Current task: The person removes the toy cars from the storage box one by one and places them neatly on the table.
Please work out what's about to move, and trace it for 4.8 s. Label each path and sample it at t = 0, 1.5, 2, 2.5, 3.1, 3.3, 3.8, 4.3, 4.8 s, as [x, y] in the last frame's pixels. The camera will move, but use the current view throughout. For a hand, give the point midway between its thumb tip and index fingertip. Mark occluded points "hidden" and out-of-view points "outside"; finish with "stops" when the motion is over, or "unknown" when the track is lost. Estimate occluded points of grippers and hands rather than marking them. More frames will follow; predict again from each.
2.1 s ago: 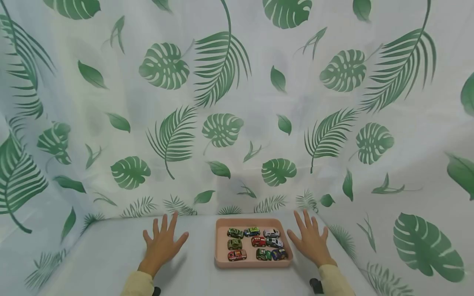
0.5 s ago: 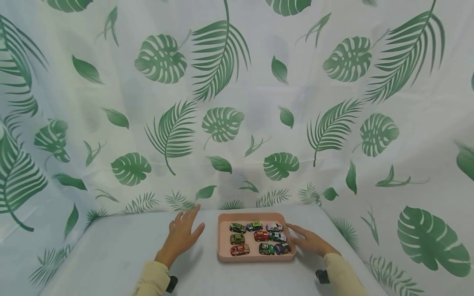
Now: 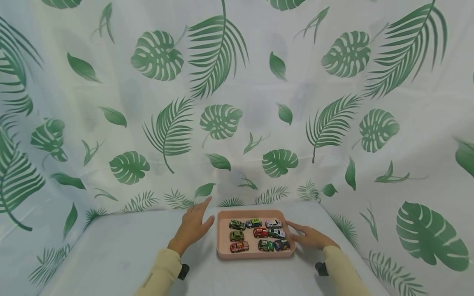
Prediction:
white and pink toy car: [274, 224] [274, 224] [274, 224] [274, 224] [275, 224] [275, 224] [266, 213] [246, 205] [222, 205]
left hand: [220, 207] [265, 207] [280, 211] [285, 211] [284, 212] [284, 211] [275, 200] [254, 194] [229, 194]

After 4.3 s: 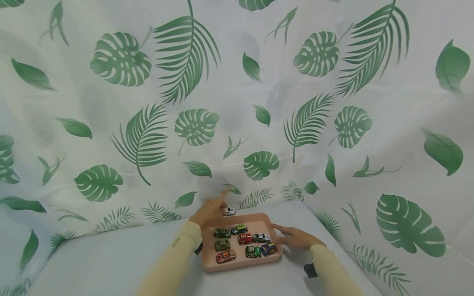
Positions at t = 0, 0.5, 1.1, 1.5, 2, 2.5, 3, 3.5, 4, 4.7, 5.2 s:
white and pink toy car: [229, 211] [204, 213] [189, 226] [188, 234] [190, 237] stops
left hand: [237, 199] [211, 201] [197, 213] [197, 220] [200, 224] [203, 220] [213, 206] [224, 204] [237, 205] [264, 203] [274, 209]

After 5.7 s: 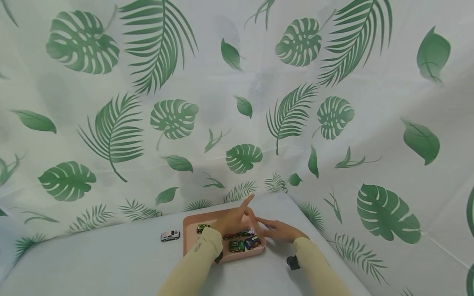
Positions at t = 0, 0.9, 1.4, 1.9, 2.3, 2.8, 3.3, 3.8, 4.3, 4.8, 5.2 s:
white and green toy police car: [247, 234] [249, 231] [247, 228] [239, 221] [221, 217] [206, 217] [186, 224] [171, 232] [168, 243] [168, 247] [169, 248]
left hand: [260, 210] [260, 220] [257, 216] [247, 207] [230, 203] [217, 204] [198, 210] [182, 218] [180, 228] [181, 233] [182, 234]

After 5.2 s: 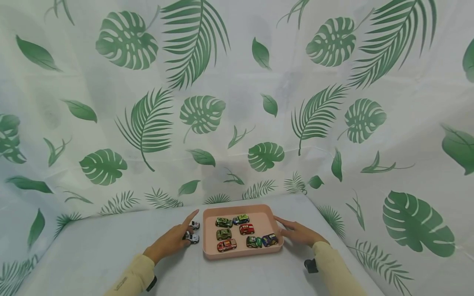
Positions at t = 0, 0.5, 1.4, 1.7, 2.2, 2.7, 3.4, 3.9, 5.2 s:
left hand: [203, 226] [203, 227] [209, 208] [221, 206] [244, 204] [257, 201] [274, 207] [279, 214] [282, 221]

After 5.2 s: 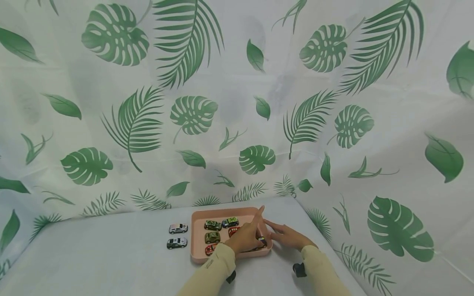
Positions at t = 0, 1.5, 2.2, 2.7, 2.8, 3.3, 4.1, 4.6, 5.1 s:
dark blue toy car: [260, 243] [238, 229] [217, 227] [193, 228] [189, 230] [177, 242] [176, 257] stops
left hand: [272, 224] [250, 211] [229, 210] [206, 210] [202, 211] [190, 224] [191, 239] [190, 241] [188, 216]

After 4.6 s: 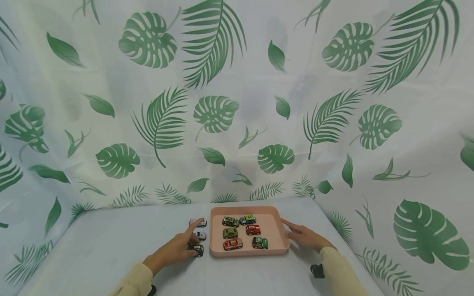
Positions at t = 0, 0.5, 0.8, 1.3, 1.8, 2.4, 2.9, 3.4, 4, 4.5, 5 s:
left hand: [209, 235] [207, 211] [215, 204] [232, 194] [244, 190] [258, 190] [264, 197] [264, 200] [261, 201] [261, 205] [260, 207]

